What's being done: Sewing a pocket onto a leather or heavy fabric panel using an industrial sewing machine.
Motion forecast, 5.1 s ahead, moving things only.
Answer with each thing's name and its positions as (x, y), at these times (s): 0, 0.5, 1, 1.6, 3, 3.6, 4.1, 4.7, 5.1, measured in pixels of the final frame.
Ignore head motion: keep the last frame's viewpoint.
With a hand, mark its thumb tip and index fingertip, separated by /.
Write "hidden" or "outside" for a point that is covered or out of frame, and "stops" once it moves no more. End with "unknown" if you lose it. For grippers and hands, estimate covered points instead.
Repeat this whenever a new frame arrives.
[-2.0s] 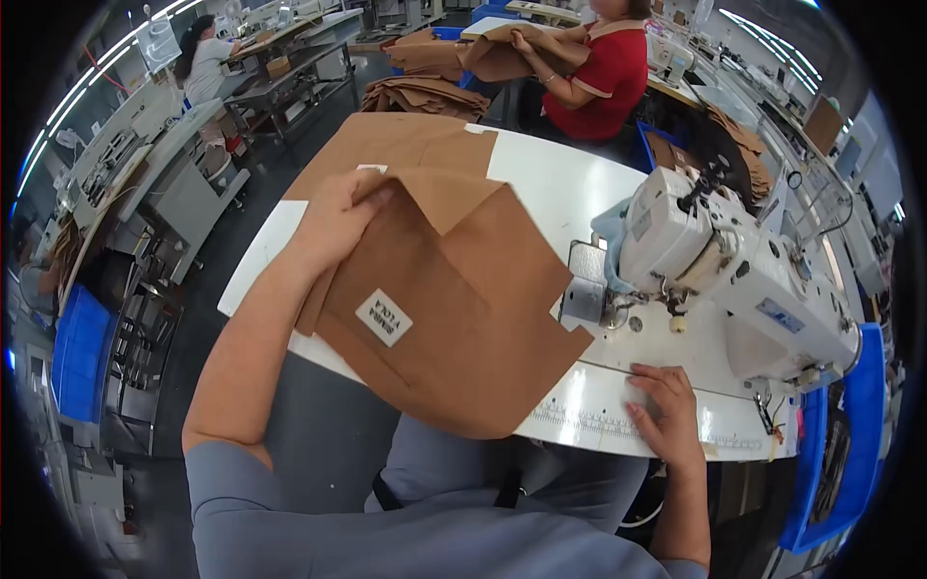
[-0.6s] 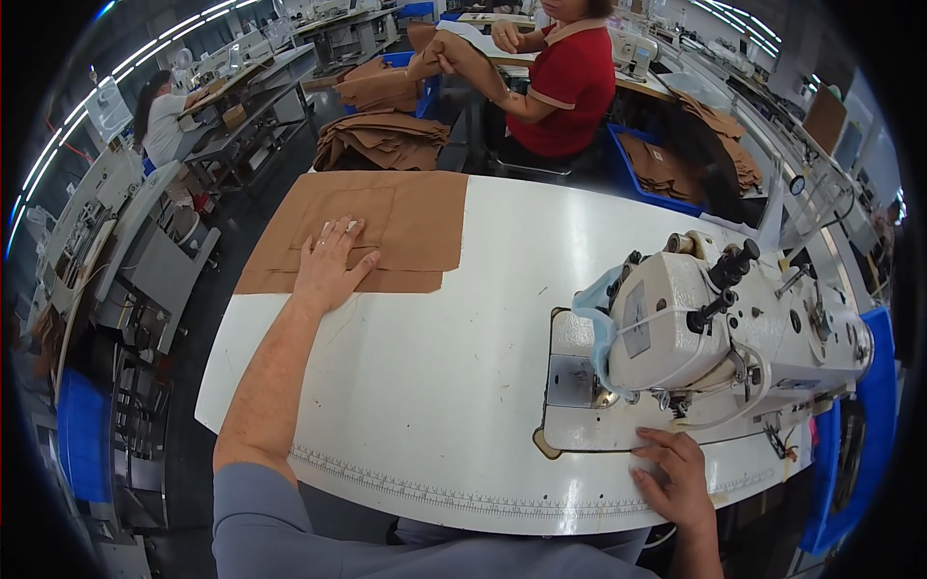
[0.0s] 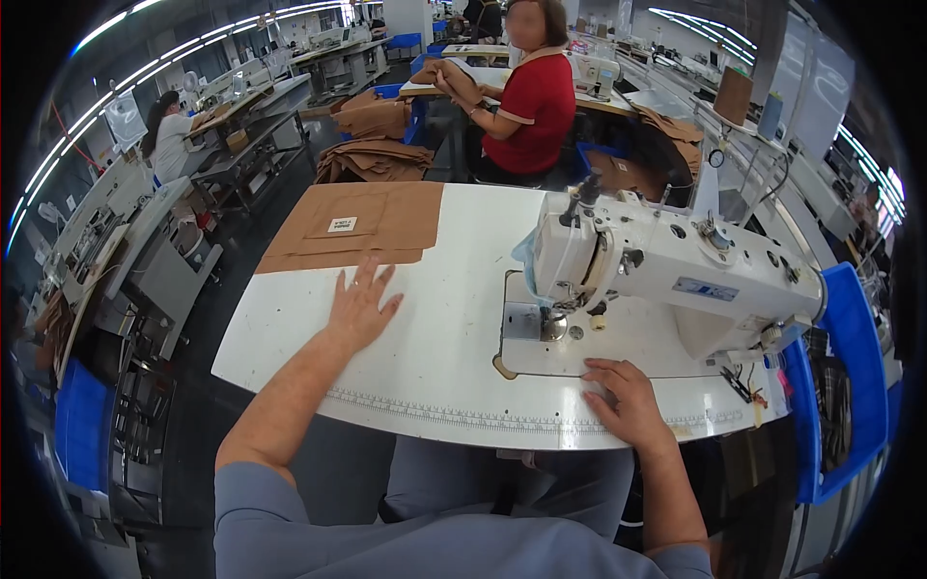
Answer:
left hand: (398, 299)/(387, 267) (490, 438)/(470, 384) (512, 455)/(511, 424) (502, 447)/(511, 422) (500, 443)/(515, 422) stops
right hand: (589, 398)/(590, 381) (590, 395)/(593, 377) (593, 395)/(596, 378) (592, 392)/(596, 377) (622, 387)/(623, 381) (644, 386)/(642, 383) stops

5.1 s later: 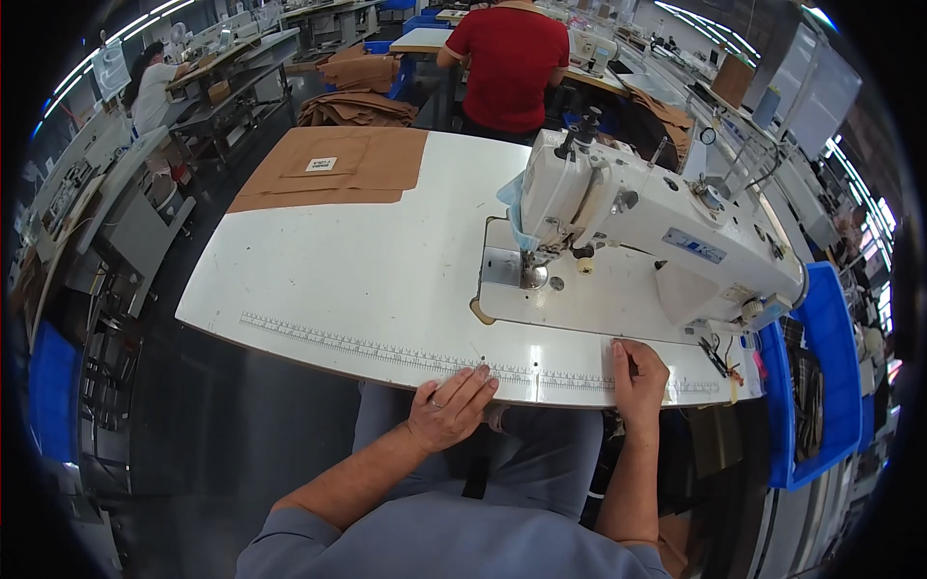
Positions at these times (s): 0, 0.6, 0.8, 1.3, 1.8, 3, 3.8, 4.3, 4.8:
brown fabric panel with pocket and white label: hidden (667, 574) (667, 574) outside outside (348, 310) (418, 355) (453, 339) (484, 337)
left hand: (476, 402)/(493, 379) (462, 381)/(462, 352) (464, 387)/(463, 353) (466, 391)/(473, 351) (517, 450)/(556, 432) (243, 272)/(260, 267) (440, 349)/(446, 310) (465, 379)/(480, 339) (446, 356)/(430, 290)
right hand: (620, 349)/(620, 348) (612, 400)/(620, 395) (647, 507)/(655, 504) (600, 562)/(623, 557) outside (501, 304)/(495, 290) (484, 422)/(488, 409) (517, 374)/(519, 334) (545, 380)/(549, 348)

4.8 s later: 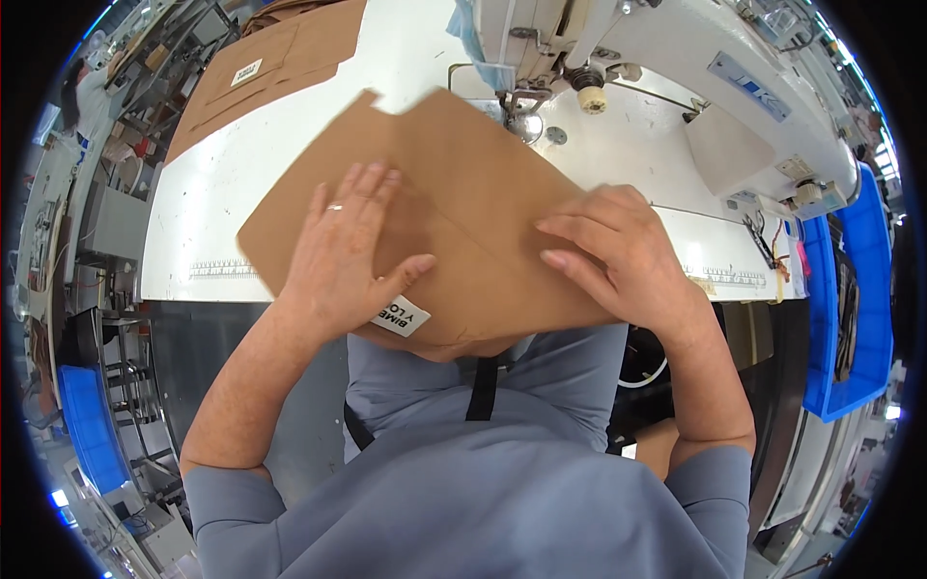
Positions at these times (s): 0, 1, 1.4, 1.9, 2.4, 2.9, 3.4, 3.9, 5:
brown fabric panel with pocket and white label: (435, 232) (473, 136) (476, 122) (459, 99) (456, 87) (447, 85) stops
left hand: (418, 254)/(383, 173) (482, 224)/(505, 197) (483, 204)/(504, 172) (477, 189)/(503, 150) (498, 201)/(511, 137) stops
right hand: (552, 273)/(553, 227) (537, 235)/(526, 182) (543, 198)/(529, 149) (653, 179)/(652, 146) unknown

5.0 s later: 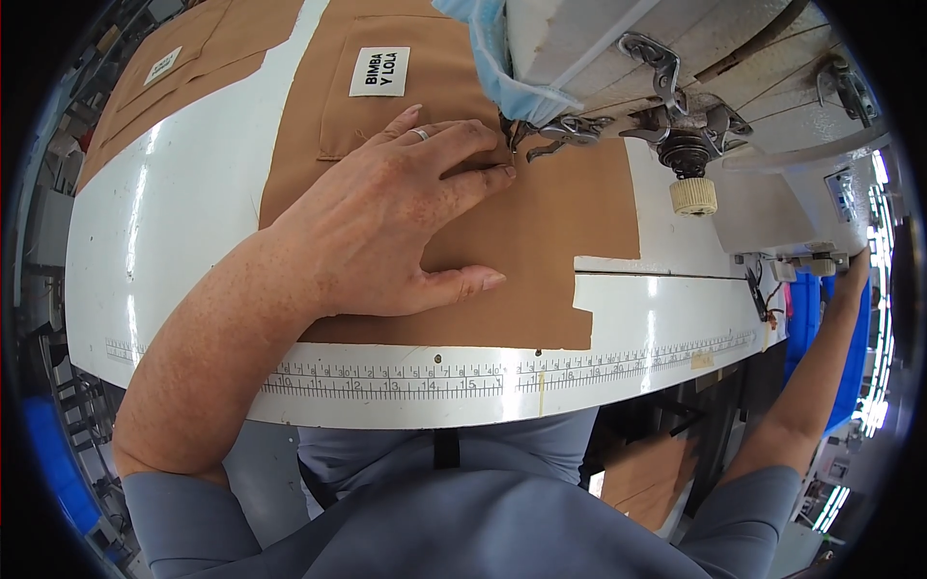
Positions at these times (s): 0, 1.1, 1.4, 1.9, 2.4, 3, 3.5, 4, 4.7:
left hand: (474, 273)/(503, 172) (474, 275)/(501, 174) (474, 275)/(500, 172) (471, 276)/(500, 165) (469, 274)/(494, 160) (471, 275)/(495, 161) (475, 278)/(491, 162) (475, 277)/(486, 160) (474, 284)/(506, 166)
right hand: (862, 236)/(853, 225) (860, 244)/(852, 228) (857, 254)/(849, 230) (854, 259)/(850, 243) (560, 186)/(561, 159) (540, 189)/(530, 147) (555, 167)/(560, 159) (716, 215)/(713, 221) (858, 231)/(852, 220)

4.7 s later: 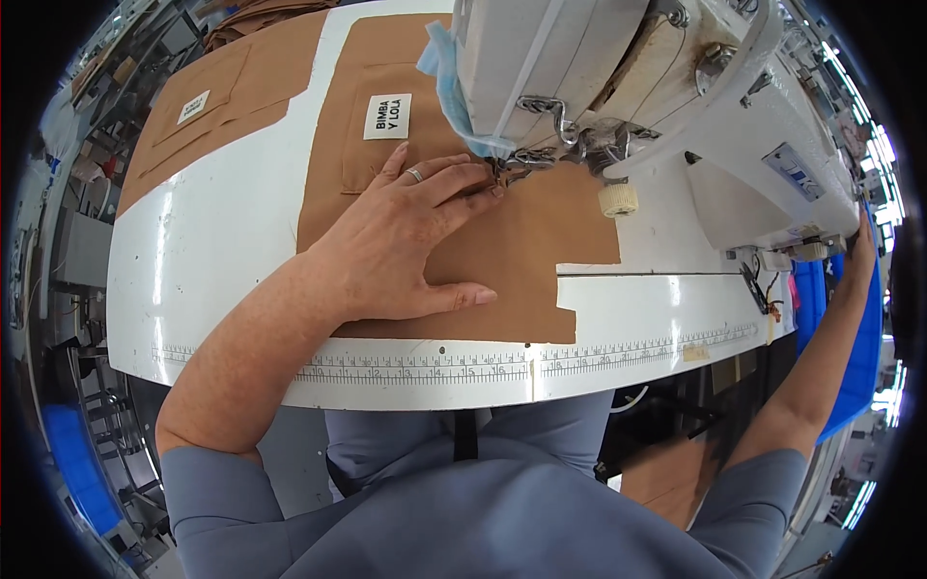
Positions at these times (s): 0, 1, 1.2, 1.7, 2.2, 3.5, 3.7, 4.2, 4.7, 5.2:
left hand: (474, 292)/(494, 191) (461, 279)/(473, 178) (465, 276)/(472, 174) (474, 277)/(480, 180) unknown
right hand: (862, 212)/(855, 202) (737, 226)/(736, 215) (562, 210)/(573, 209) (520, 187)/(532, 189) (531, 179)/(543, 184) (514, 236)/(512, 202) (522, 238)/(506, 197) (521, 233)/(530, 194) (520, 232)/(531, 188) (521, 229)/(530, 182)

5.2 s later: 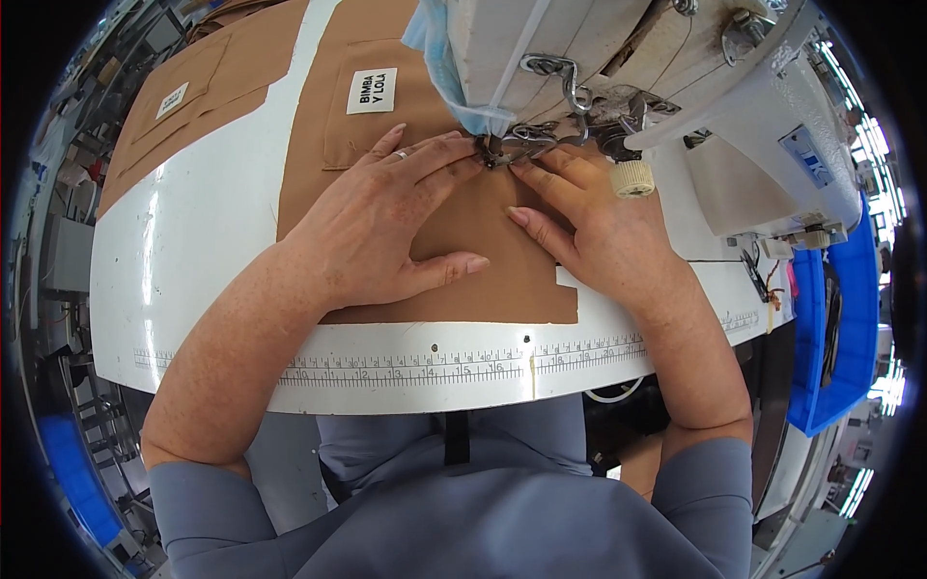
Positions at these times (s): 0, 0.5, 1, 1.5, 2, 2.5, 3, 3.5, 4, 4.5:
brown fabric panel with pocket and white label: (433, 143) (433, 146) (433, 144) (439, 147) (433, 147) (431, 145) (462, 130) (428, 145) stops
left hand: (471, 263)/(470, 160) (447, 229)/(424, 120) (442, 227)/(423, 119) (457, 251)/(474, 151) (468, 245)/(468, 159) (475, 247)/(469, 166) (493, 235)/(503, 151) (475, 242)/(468, 163) (468, 246)/(470, 163) (460, 250)/(473, 166)
right hand: (516, 214)/(526, 165) (526, 202)/(538, 184) (534, 192)/(546, 179) (567, 192)/(587, 178) (859, 227)/(864, 224) (860, 225)/(856, 216) (850, 196)/(843, 194) (863, 188)/(852, 184) stops

